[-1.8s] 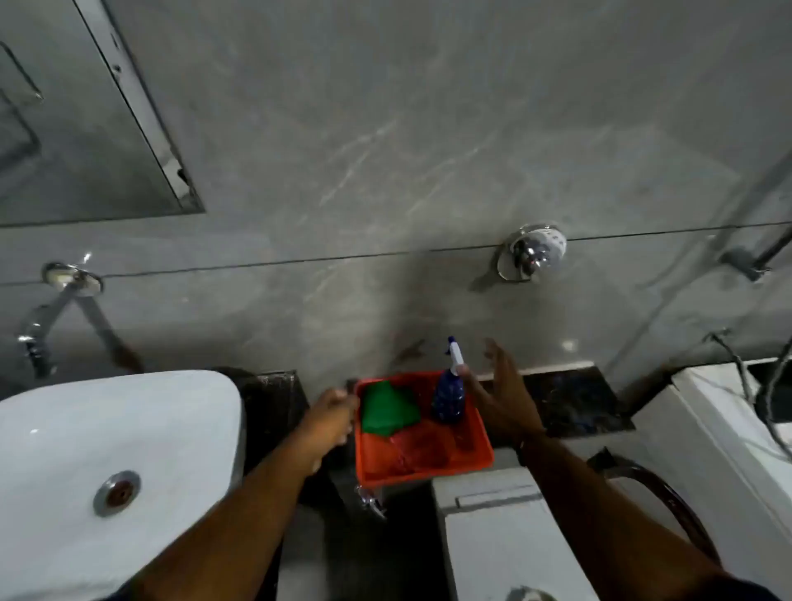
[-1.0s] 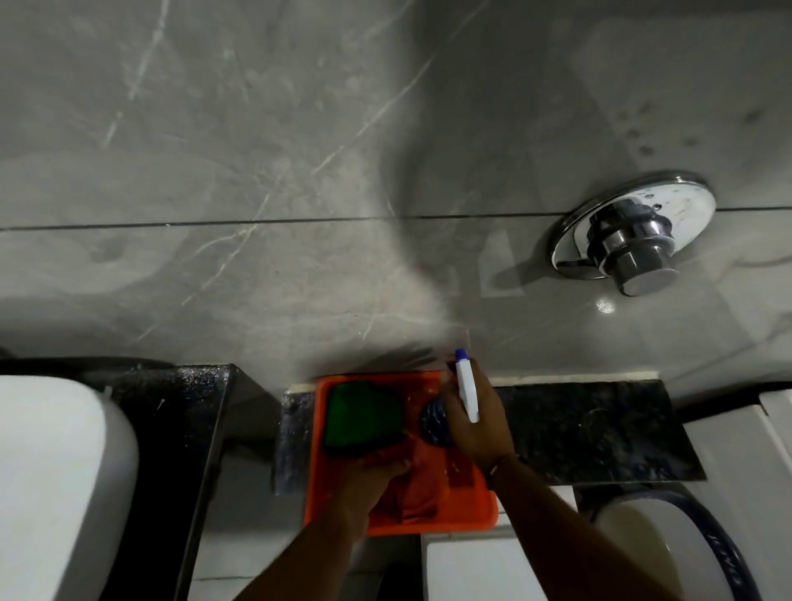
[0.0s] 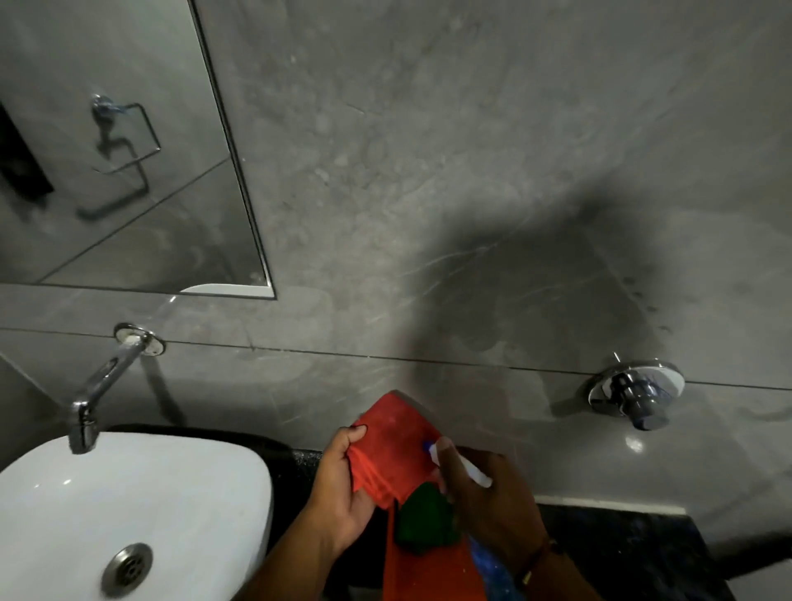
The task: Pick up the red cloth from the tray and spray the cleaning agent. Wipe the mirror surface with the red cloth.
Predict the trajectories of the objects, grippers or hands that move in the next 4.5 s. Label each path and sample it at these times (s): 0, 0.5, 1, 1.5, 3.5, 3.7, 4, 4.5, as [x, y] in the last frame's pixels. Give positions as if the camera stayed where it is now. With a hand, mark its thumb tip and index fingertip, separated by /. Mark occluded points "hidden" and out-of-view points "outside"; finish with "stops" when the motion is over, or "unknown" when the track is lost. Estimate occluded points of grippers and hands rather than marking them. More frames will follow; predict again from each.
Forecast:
red cloth: [394, 446] [392, 433] [395, 435] [392, 434] [265, 371] [162, 275] outside hidden
blue spray bottle: [485, 551] [503, 546] [503, 562] [501, 577] hidden hidden hidden hidden
left hand: [369, 430]/[388, 428] [362, 414]/[384, 410] [363, 417]/[385, 413] [361, 416]/[381, 411] [211, 428]/[259, 415] unknown
right hand: [441, 437]/[448, 473] [457, 419]/[447, 449] [456, 435]/[468, 475] [465, 466]/[475, 507] unknown

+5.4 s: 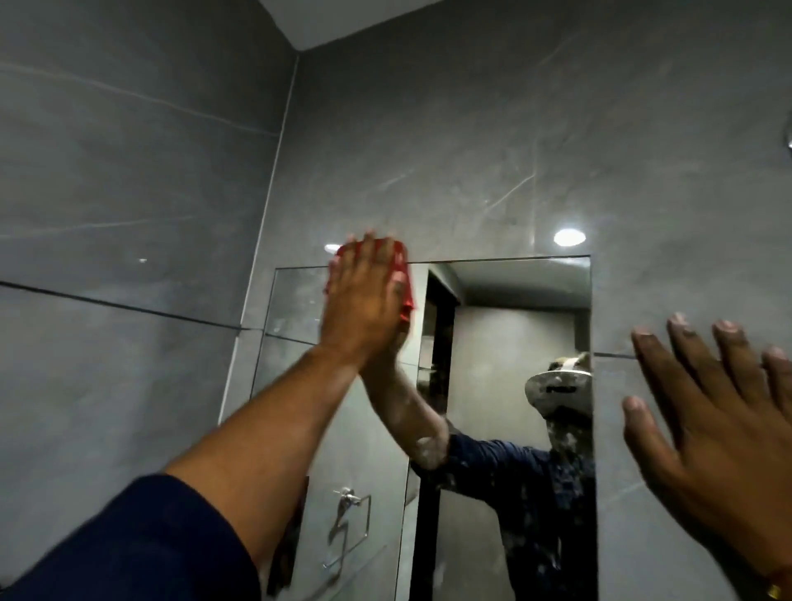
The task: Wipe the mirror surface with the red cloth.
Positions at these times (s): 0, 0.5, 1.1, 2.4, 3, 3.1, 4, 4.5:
red cloth: [377, 273] [294, 307] [529, 335] [408, 396] [387, 469] [485, 500] [248, 505] outside
left hand: [395, 273]/[384, 235] [308, 288]/[279, 275] [535, 371]/[549, 310] [415, 422]/[418, 364] [399, 468]/[356, 427] [512, 504]/[465, 442] [242, 517]/[218, 483] outside
right hand: [635, 395]/[655, 317] [632, 398]/[648, 321] [681, 425]/[679, 352] [642, 473]/[644, 388] [628, 470]/[631, 386] [635, 473]/[631, 390] [614, 513]/[627, 427] [636, 532]/[634, 441]

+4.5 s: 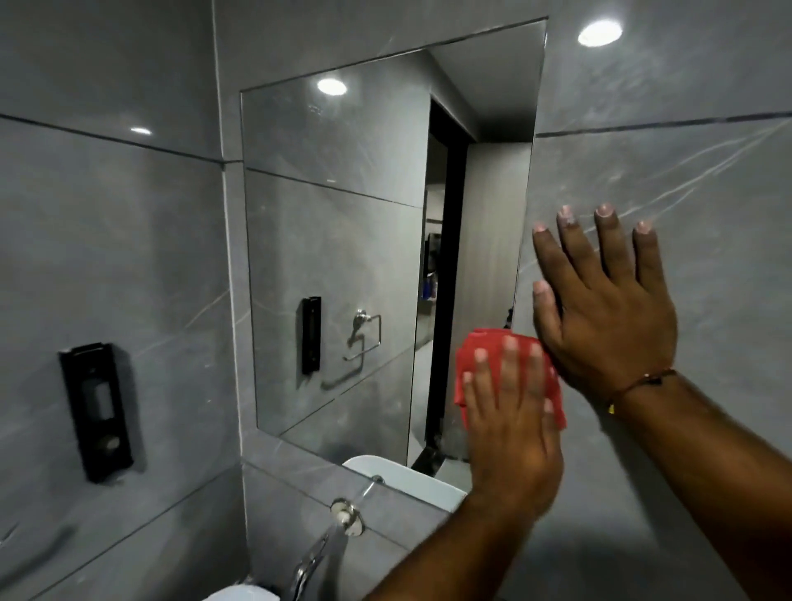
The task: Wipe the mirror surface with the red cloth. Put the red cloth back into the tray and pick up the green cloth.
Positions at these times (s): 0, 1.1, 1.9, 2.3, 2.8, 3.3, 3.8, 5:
red cloth: [509, 375] [405, 406] [260, 397] [365, 459] outside outside outside hidden
green cloth: hidden hidden hidden hidden outside outside outside [507, 580]
left hand: [547, 402]/[528, 348] [419, 412]/[384, 383] [260, 404]/[241, 380] [381, 447]/[336, 445] outside outside outside [509, 593]/[507, 546]
right hand: [541, 280]/[555, 211] [537, 304]/[554, 232] [546, 324]/[552, 261] [547, 321]/[556, 257] [722, 598]/[722, 528] outside outside [629, 537]/[662, 475]

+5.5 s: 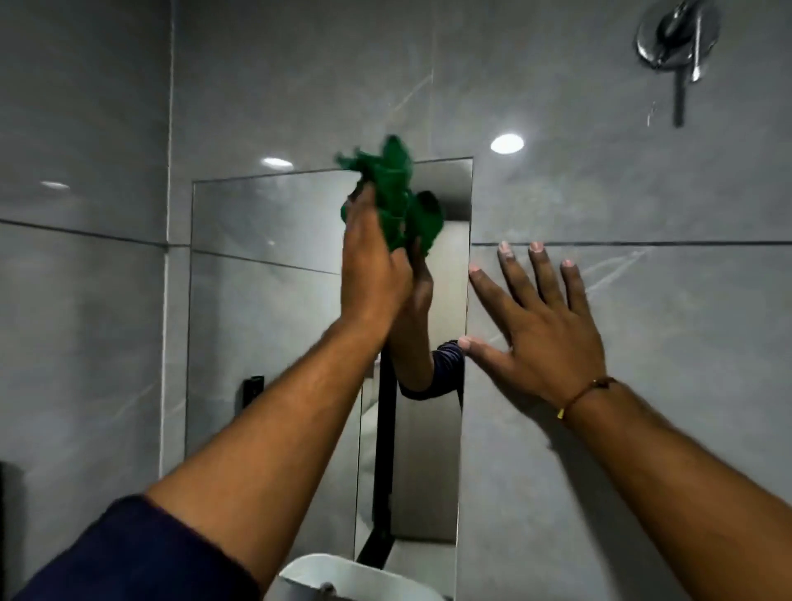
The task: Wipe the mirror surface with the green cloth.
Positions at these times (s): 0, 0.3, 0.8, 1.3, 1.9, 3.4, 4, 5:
green cloth: [386, 188] [471, 184] [288, 182] [247, 214] [344, 232] [197, 317] [488, 447] [367, 432]
left hand: [398, 235]/[375, 179] [493, 201]/[480, 165] [289, 200]/[286, 165] [264, 216]/[236, 196] [340, 257]/[348, 215] [195, 336]/[181, 309] [484, 488]/[504, 440] [386, 448]/[361, 413]
right hand: [462, 333]/[477, 258] [500, 306]/[505, 250] [490, 307]/[499, 246] [495, 309]/[504, 248] [506, 343]/[517, 280] [523, 348]/[529, 283] [535, 350]/[529, 289] [526, 346]/[527, 289]

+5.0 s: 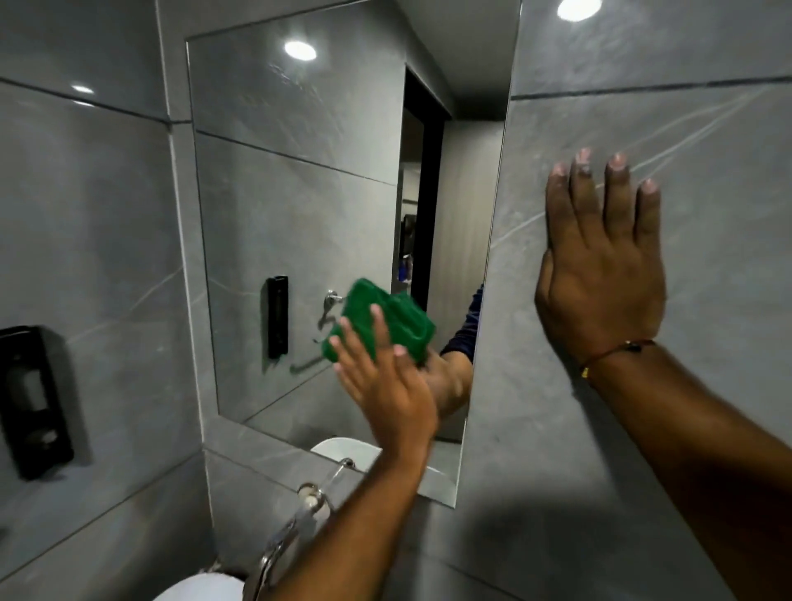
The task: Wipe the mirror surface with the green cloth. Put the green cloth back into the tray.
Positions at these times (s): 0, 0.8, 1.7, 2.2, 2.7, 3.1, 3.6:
green cloth: [379, 325] [219, 343] [387, 470] [449, 586] outside outside outside
left hand: [397, 341]/[373, 307] [218, 359]/[205, 334] [367, 497]/[395, 466] unknown
right hand: [567, 235]/[578, 158] [533, 242]/[560, 176] [565, 250]/[575, 169] unknown

